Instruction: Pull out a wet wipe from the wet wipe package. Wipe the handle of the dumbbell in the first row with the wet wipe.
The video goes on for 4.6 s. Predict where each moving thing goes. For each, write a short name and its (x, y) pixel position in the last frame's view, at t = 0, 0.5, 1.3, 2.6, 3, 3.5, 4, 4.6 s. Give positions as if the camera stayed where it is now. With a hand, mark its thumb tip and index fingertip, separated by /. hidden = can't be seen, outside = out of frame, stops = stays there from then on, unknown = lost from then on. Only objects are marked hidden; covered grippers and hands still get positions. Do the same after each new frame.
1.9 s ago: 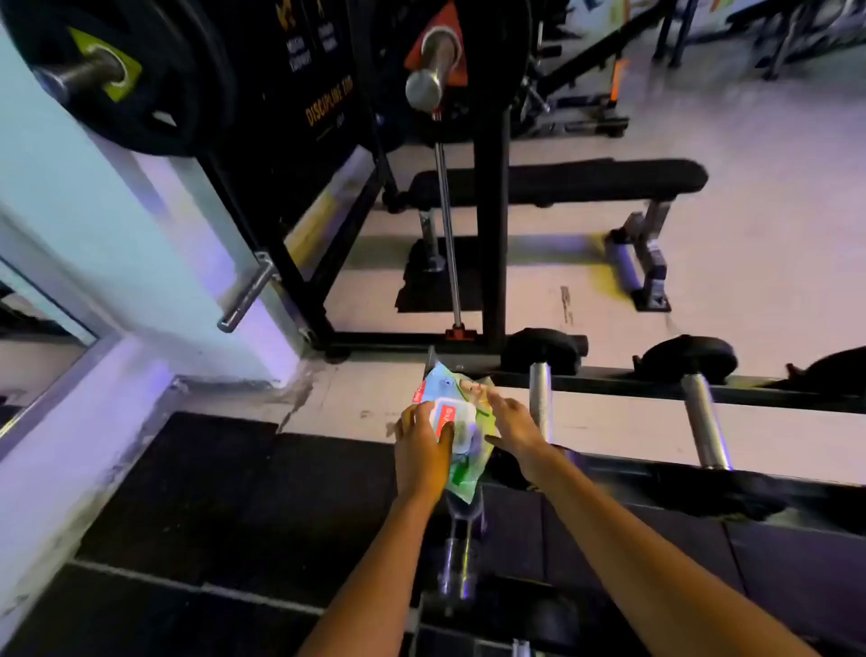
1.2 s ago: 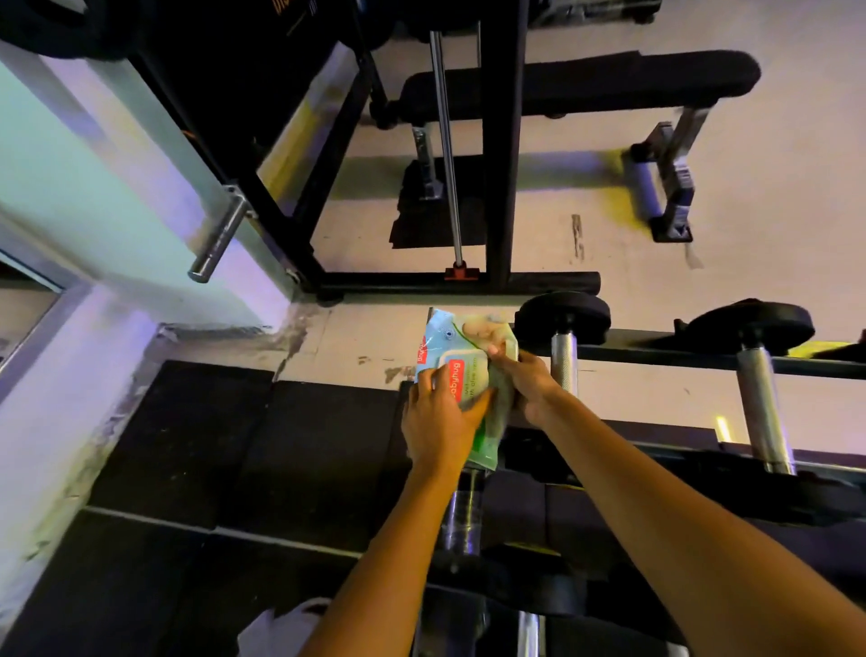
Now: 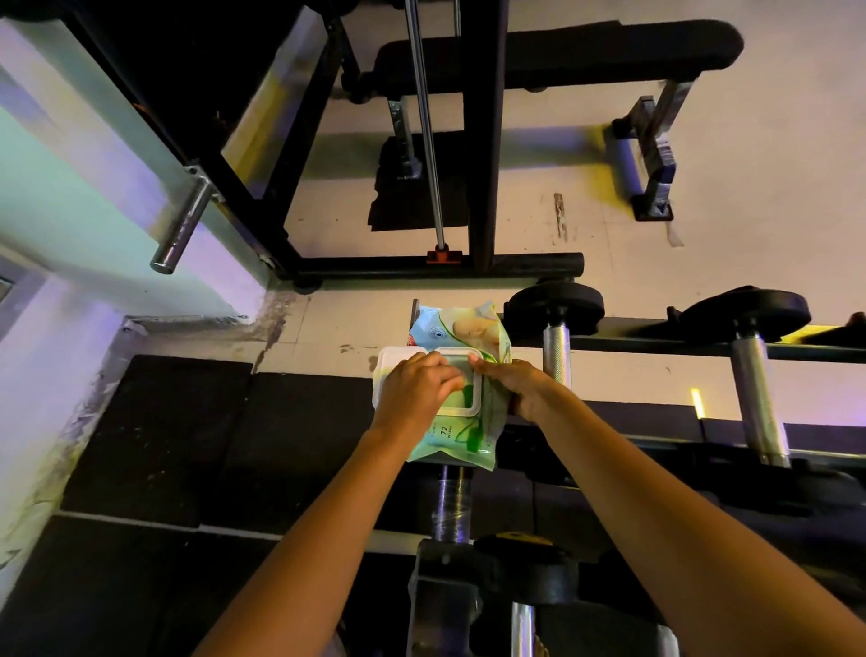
white wet wipe: hidden hidden hidden (428, 338) (417, 303) (553, 452) (670, 507) (724, 503)
left hand: (460, 373)/(459, 366) (453, 380)/(452, 379) (453, 386)/(450, 390) (380, 285)/(392, 287) (390, 228)/(401, 228) (465, 345)/(545, 415) (625, 448)/(618, 401) (668, 474)/(655, 463)
right hand: (459, 358)/(468, 372) (455, 358)/(465, 374) (457, 357)/(465, 372) (461, 362)/(471, 371) (490, 295)/(492, 312) (588, 384)/(562, 398) (766, 451)/(798, 430) (832, 430)/(818, 413)

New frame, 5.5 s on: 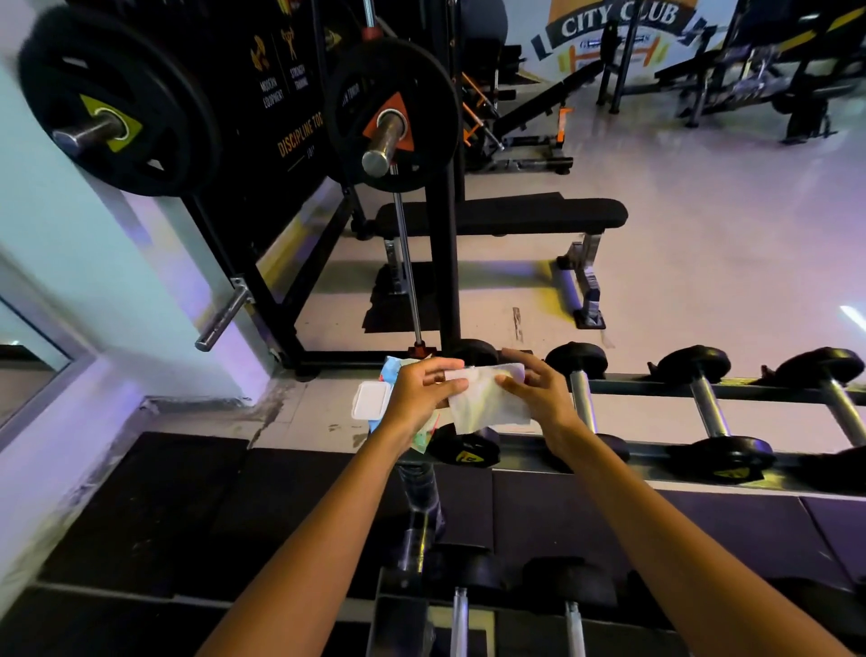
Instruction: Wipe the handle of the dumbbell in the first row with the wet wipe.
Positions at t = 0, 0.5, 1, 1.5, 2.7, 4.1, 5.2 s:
white wet wipe: (486, 396) (459, 399) (447, 394) (460, 409) hidden (456, 421) (493, 400)
black dumbbell with chrome handle: (468, 404) (468, 404) (468, 404) (468, 404) (470, 386) stops
left hand: (463, 383)/(461, 360) (446, 366)/(450, 365) (444, 380)/(432, 361) (465, 406)/(456, 395) (482, 423)/(482, 424) (459, 425)/(457, 419) (485, 397)/(496, 394)
right hand: (497, 379)/(499, 356) (471, 396)/(477, 394) (465, 383)/(474, 360) (469, 399)/(471, 395) (475, 434)/(486, 441) (477, 436)/(482, 447) (478, 432)/(489, 443)

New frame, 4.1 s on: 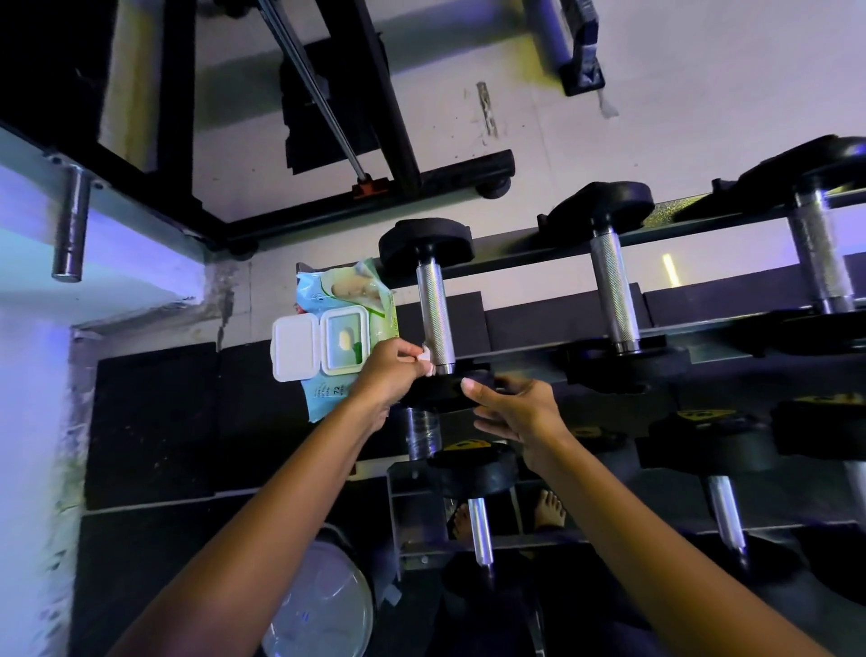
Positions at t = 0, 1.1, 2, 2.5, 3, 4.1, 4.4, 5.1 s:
white wet wipe: (425, 358) (473, 318) (427, 262) (426, 312) (440, 328) (440, 336) (441, 272) (425, 324)
left hand: (431, 363)/(427, 353) (461, 318)/(477, 307) (425, 270)/(425, 265) (432, 316)/(430, 316) (434, 342)/(442, 323) (443, 355)/(442, 339) (443, 286)/(440, 280) (430, 326)/(432, 312)
right hand: (460, 384)/(470, 387) (460, 382)/(479, 390) (481, 412)/(467, 360) (484, 404)/(463, 355) (493, 398)/(461, 367) (464, 407)/(461, 376) (454, 390)/(475, 360) (456, 390)/(474, 360)

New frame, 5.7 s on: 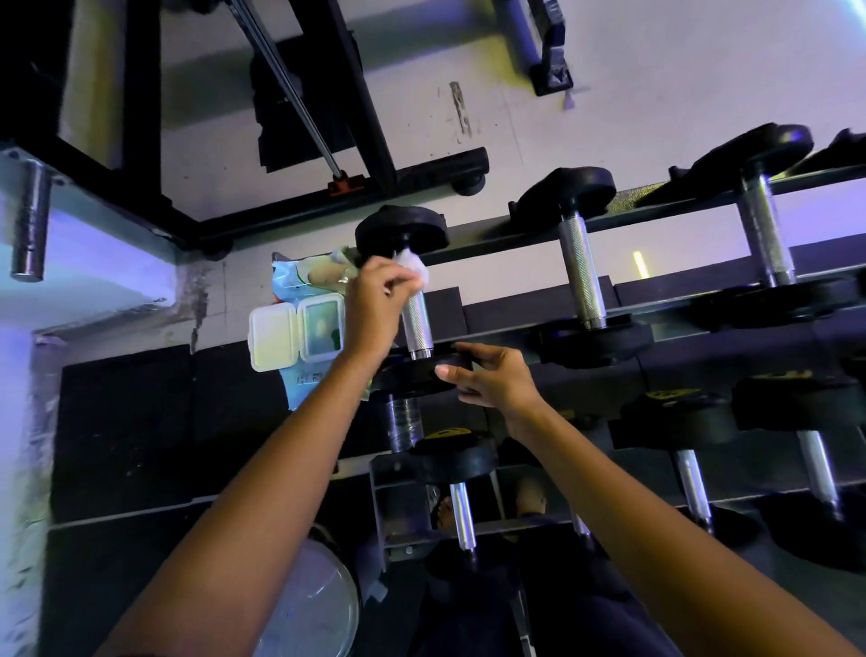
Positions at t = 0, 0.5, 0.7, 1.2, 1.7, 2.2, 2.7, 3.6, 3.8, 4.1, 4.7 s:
white wet wipe: (413, 268) (435, 318) (424, 266) (403, 267) (404, 304) (538, 319) (616, 316) (595, 310) (599, 306) (580, 309) (579, 310)
left hand: (419, 282)/(418, 279) (438, 319)/(435, 317) (428, 276)/(426, 272) (404, 286)/(405, 277) (409, 323)/(404, 315) (540, 314)/(540, 294) (611, 317)/(610, 315) (595, 315)/(581, 311) (615, 305)/(586, 313) (582, 326)/(581, 326) (584, 324)/(576, 320)
right hand: (437, 370)/(450, 348) (433, 368)/(449, 347) (434, 369)/(450, 349) (436, 371)/(451, 348) (438, 367)/(450, 349) (612, 316)/(629, 287) (612, 336)/(617, 335) stops

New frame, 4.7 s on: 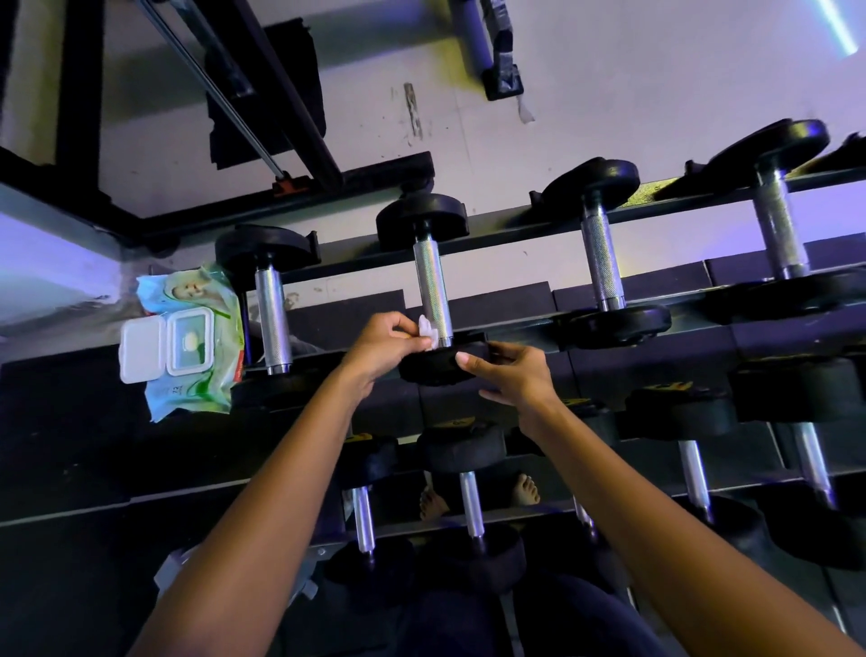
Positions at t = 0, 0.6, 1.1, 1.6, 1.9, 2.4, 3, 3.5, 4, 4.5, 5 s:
white wet wipe: (428, 329) (412, 237) (407, 239) (419, 246) (438, 268) (434, 247) (420, 301) (415, 264) (447, 254) (447, 286) (439, 311)
left hand: (432, 343)/(424, 339) (414, 243)/(414, 246) (413, 245)/(412, 244) (424, 257)/(420, 254) (440, 277)/(441, 272) (436, 261)/(435, 256) (422, 317)/(419, 309) (423, 278)/(417, 270) (455, 264)/(446, 261) (449, 299)/(450, 296) (440, 325)/(440, 316)
right hand: (455, 356)/(474, 349) (475, 379)/(448, 338) (477, 383)/(457, 342) (458, 389)/(454, 343) (462, 356)/(469, 334) (446, 348)/(471, 334) stops

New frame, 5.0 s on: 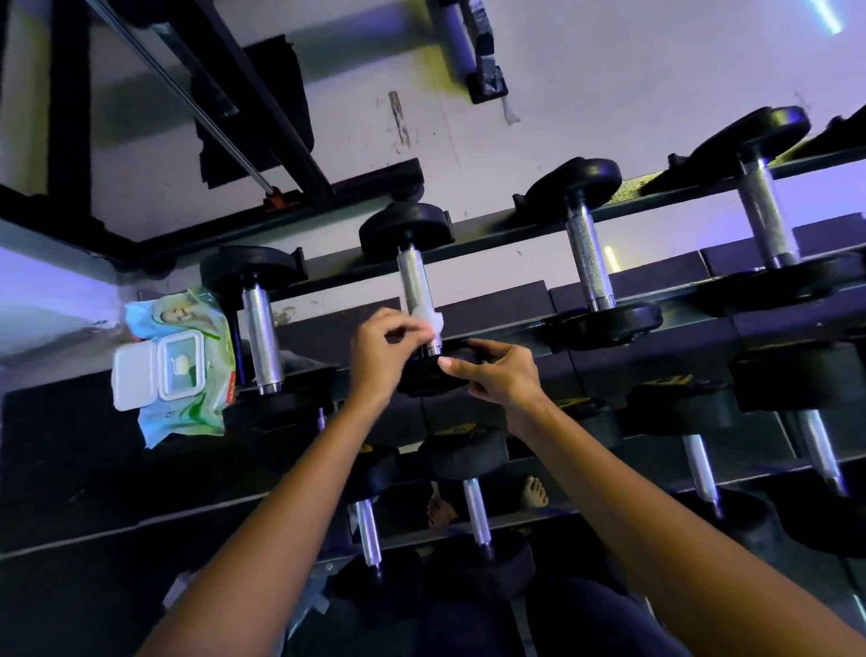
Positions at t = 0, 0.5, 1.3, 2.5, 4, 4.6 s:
white wet wipe: (428, 321) (400, 264) (421, 266) (395, 257) (615, 295) (589, 294)
black dumbbell with chrome handle: (418, 298) (420, 301) (424, 301) (420, 300) (437, 298) (437, 298)
left hand: (430, 335)/(429, 325) (398, 267)/(395, 265) (420, 270)/(421, 267) (401, 268)/(394, 269) (606, 299)/(618, 296) (600, 299)/(590, 302)
right hand: (438, 359)/(465, 342) (443, 359)/(467, 340) (441, 357)/(466, 341) (445, 358)/(467, 342) (617, 313)/(628, 321) (624, 310)/(640, 321)

